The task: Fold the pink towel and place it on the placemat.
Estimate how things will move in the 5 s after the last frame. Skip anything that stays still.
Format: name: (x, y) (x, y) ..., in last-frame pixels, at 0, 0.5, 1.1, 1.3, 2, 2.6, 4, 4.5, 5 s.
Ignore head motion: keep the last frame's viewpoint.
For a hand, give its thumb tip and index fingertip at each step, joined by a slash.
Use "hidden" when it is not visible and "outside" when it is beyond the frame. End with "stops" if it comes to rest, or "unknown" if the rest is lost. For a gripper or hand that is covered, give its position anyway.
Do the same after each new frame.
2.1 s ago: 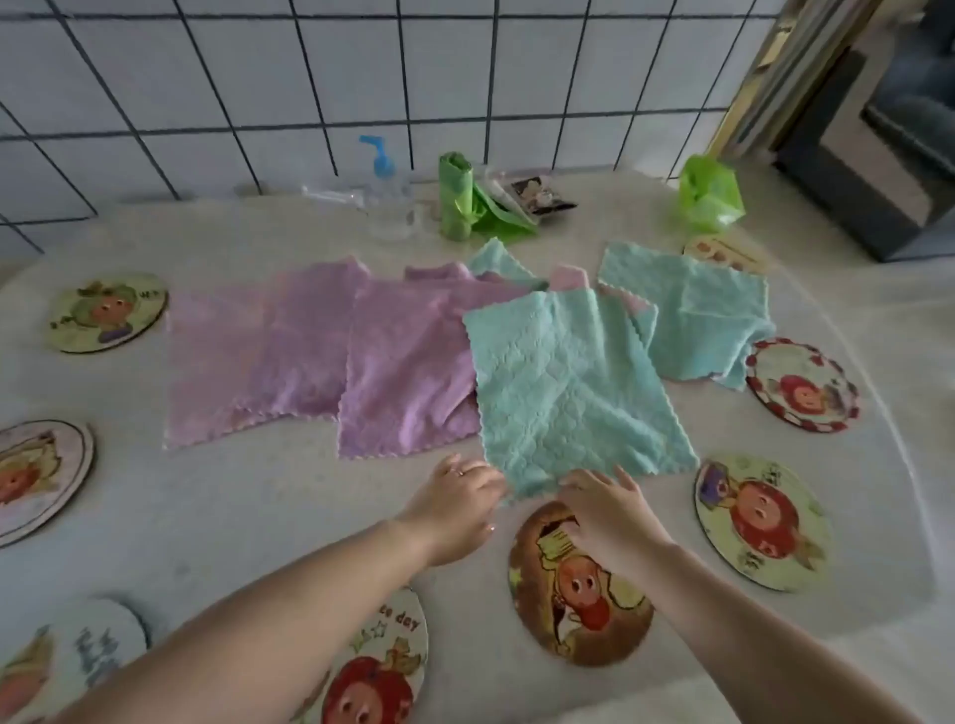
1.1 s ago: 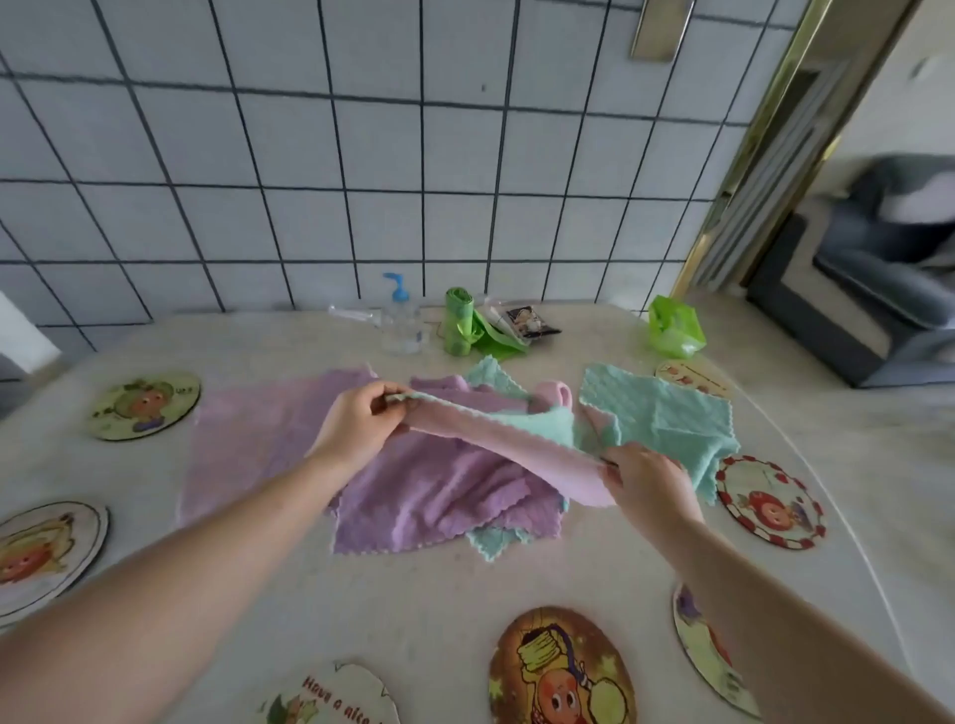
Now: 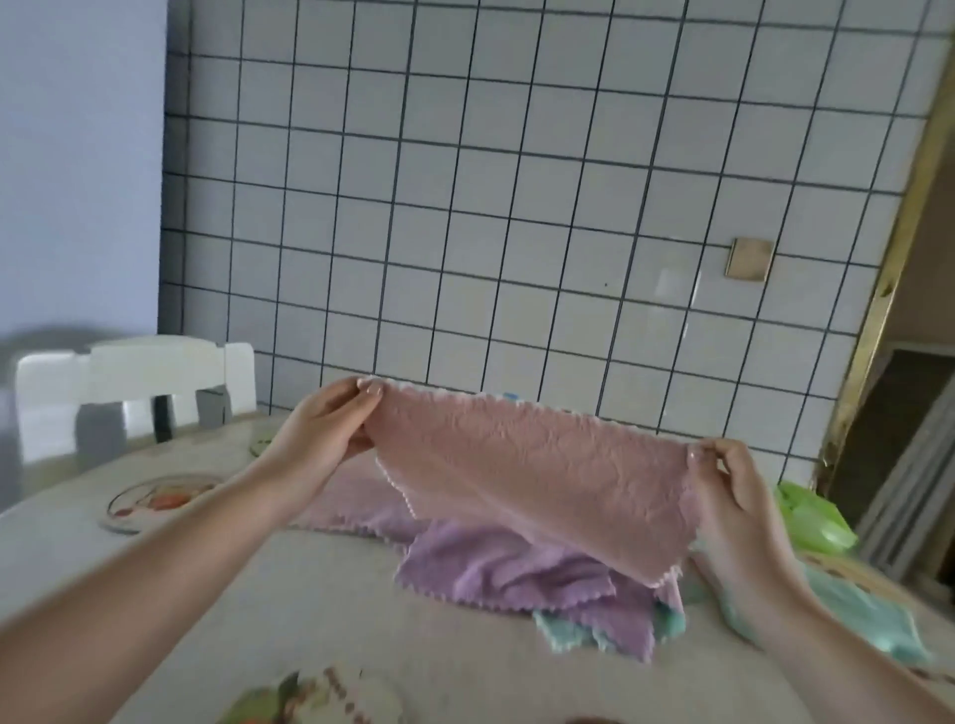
pink and mint green towel: (530, 478) outside outside outside outside outside outside outside outside
left hand: (377, 387)/(393, 396) outside (365, 660)/(361, 643) (373, 652)/(369, 627) outside outside outside/(438, 697) outside outside
right hand: (690, 447)/(678, 461) outside (632, 699)/outside (626, 692)/(625, 717) outside (539, 715)/(523, 688) outside/(534, 690) outside outside

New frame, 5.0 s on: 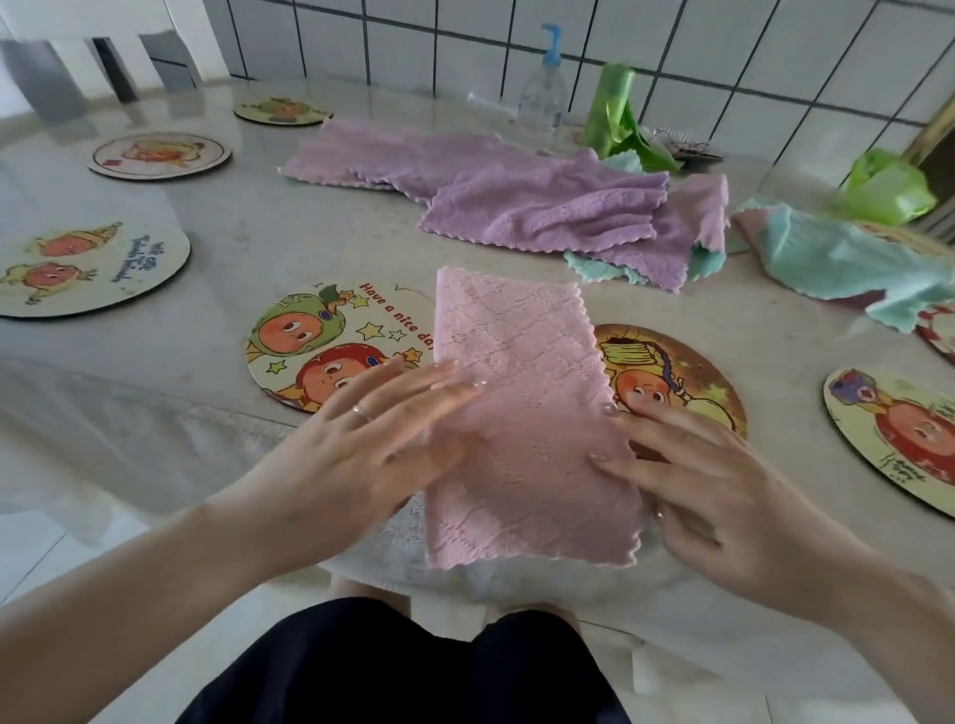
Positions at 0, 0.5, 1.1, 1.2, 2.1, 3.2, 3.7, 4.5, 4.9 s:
pink and mint green towel: (525, 421) (512, 428) (517, 324) (515, 334) (513, 339) (510, 339) (505, 316) (380, 124) (283, 60)
left hand: (432, 466)/(475, 430) (450, 477)/(488, 439) (450, 275)/(431, 215) (464, 294)/(459, 246) (474, 309)/(447, 237) (458, 327)/(454, 262) (449, 307)/(464, 239) (346, 127)/(363, 76) (234, 51)/(261, 15)
right hand: (654, 496)/(591, 446) (589, 520)/(554, 458) (581, 285)/(561, 285) (577, 280)/(568, 275) (565, 305)/(584, 273) (556, 333)/(548, 297) (554, 330)/(566, 262) (422, 139)/(404, 118) (315, 76)/(316, 46)

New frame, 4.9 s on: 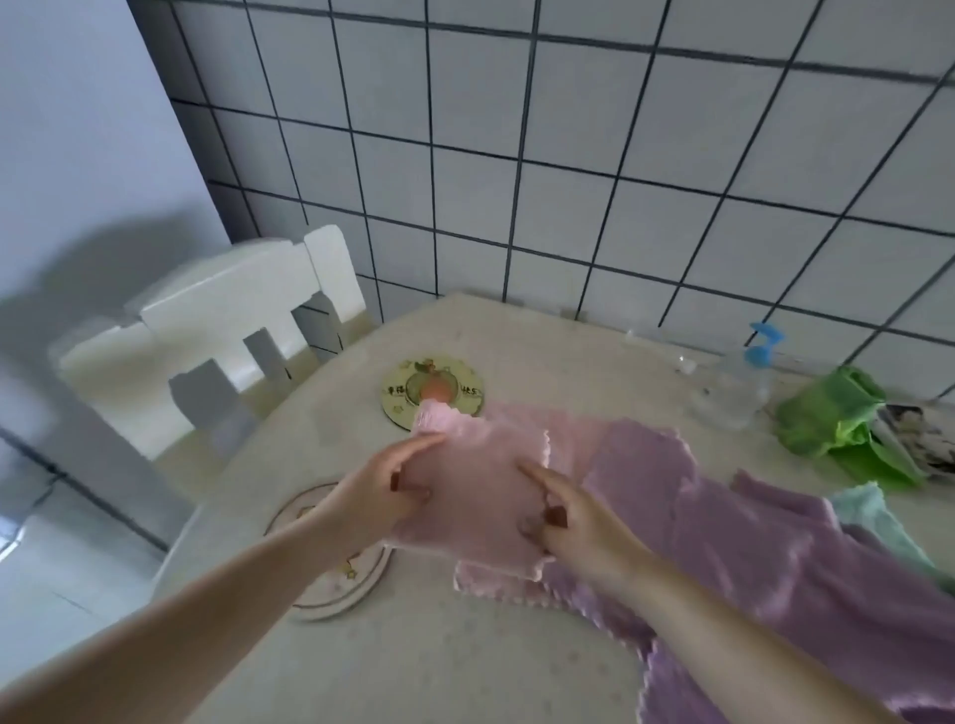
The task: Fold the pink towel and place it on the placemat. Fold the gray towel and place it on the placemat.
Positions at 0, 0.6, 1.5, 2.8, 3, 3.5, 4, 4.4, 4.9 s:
pink and mint green towel: (475, 493) (431, 393) stops
gray and purple towel: (798, 597) (798, 597) (798, 597) (798, 597) (798, 597) (789, 582) (815, 484) outside outside
left hand: (422, 493)/(452, 441) (395, 373)/(408, 355) (425, 402)/(435, 383) outside outside (727, 660)/(740, 609) (790, 438)/(795, 419) outside outside
right hand: (515, 525)/(509, 460) (459, 415)/(464, 375) (446, 415)/(457, 376) outside outside outside outside outside outside

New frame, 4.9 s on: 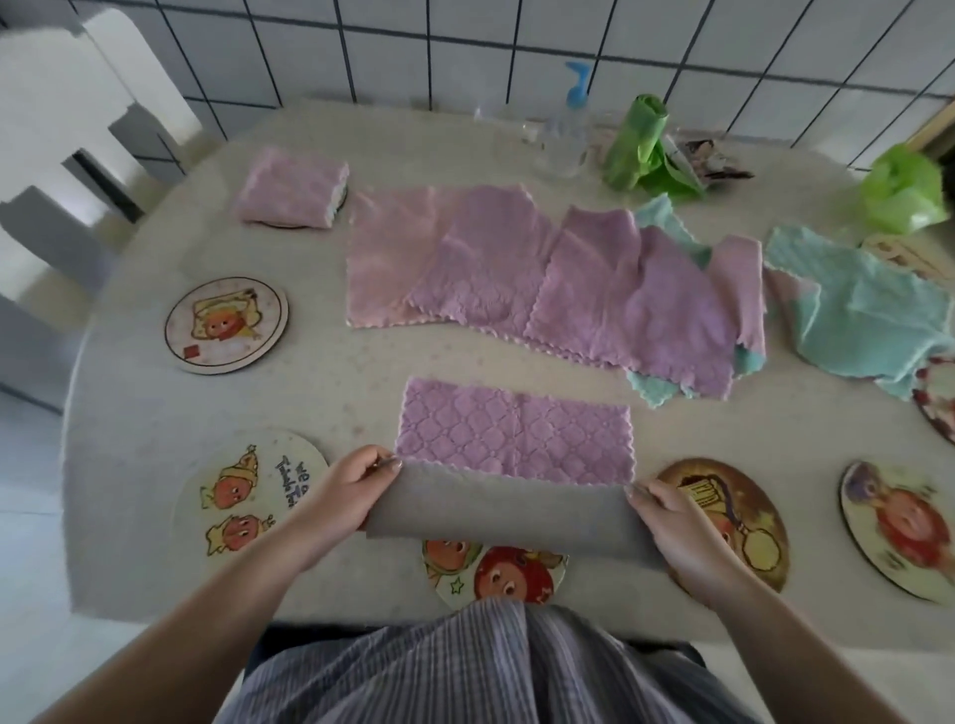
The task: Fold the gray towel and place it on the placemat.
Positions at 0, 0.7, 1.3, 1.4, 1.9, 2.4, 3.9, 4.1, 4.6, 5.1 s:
gray and purple towel: (515, 470) (516, 477) (512, 473) (512, 471) (516, 466) (512, 462) (502, 448) (506, 460) (492, 484) (488, 450)
left hand: (400, 459)/(405, 478) (410, 397)/(408, 392) (415, 389)/(400, 376) (420, 397)/(408, 371) (472, 493)/(482, 464) (500, 516)/(516, 504) (460, 457)/(460, 429) (443, 464)/(464, 442) (427, 539)/(452, 516) (431, 500)/(444, 500)
right hand: (626, 488)/(618, 507) (621, 421)/(619, 430) (610, 402)/(628, 388) (603, 414)/(617, 382) (564, 501)/(562, 456) (538, 438)/(524, 414) (540, 431)/(528, 416) (541, 445)/(523, 423) (568, 527)/(535, 511) (554, 503)/(542, 497)

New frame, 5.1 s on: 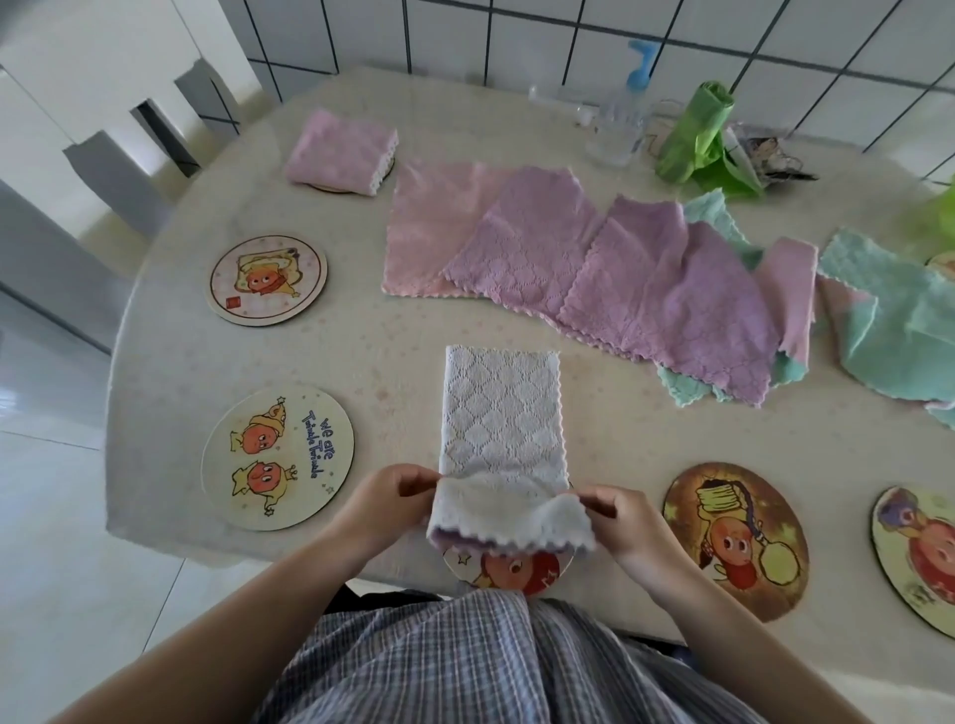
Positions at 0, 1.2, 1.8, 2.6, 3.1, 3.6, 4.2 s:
gray and purple towel: (504, 451) (502, 427) (500, 425) (500, 428) (461, 388) (282, 288) (276, 293)
left hand: (444, 494)/(456, 495) (471, 441)/(467, 388) (479, 432)/(475, 374) (437, 427)/(431, 395) (408, 368)/(393, 374) (206, 273)/(227, 259) (269, 302)/(256, 286)
right hand: (567, 513)/(556, 506) (534, 434)/(530, 381) (540, 436)/(535, 382) (548, 427)/(560, 400) (496, 390)/(500, 396) (296, 296)/(288, 284) (313, 328)/(300, 298)

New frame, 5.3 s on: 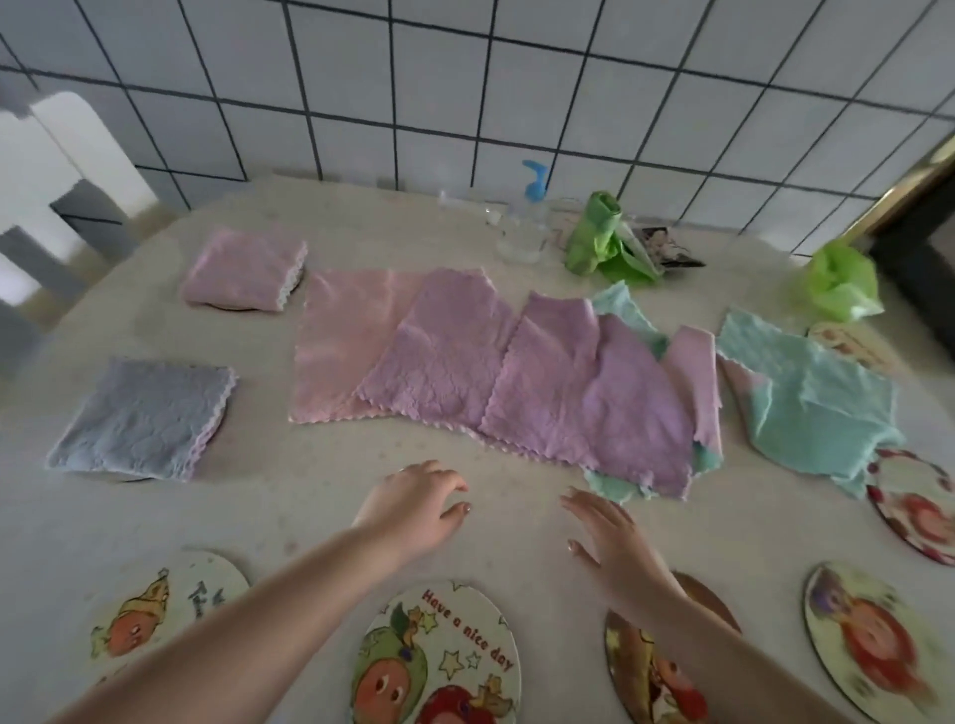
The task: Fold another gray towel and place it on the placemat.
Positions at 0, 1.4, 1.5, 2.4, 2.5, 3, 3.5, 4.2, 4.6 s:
gray and purple towel: (589, 391) (596, 308) (601, 283) (589, 526) (581, 551) (567, 539) (561, 529) (561, 535) (561, 541)
left hand: (474, 495)/(470, 472) (582, 285)/(574, 267) (585, 249)/(561, 252) outside outside (515, 666)/(509, 617) (500, 602)/(488, 548) (619, 686)/(592, 596) outside/(529, 592)
right hand: (567, 534)/(559, 486) (738, 284)/(729, 260) (757, 257)/(753, 245) (822, 686)/(803, 694) (802, 694)/(785, 692) (731, 617)/(731, 616) (700, 566)/(713, 576) (604, 670)/(591, 593) (685, 664)/(674, 575)

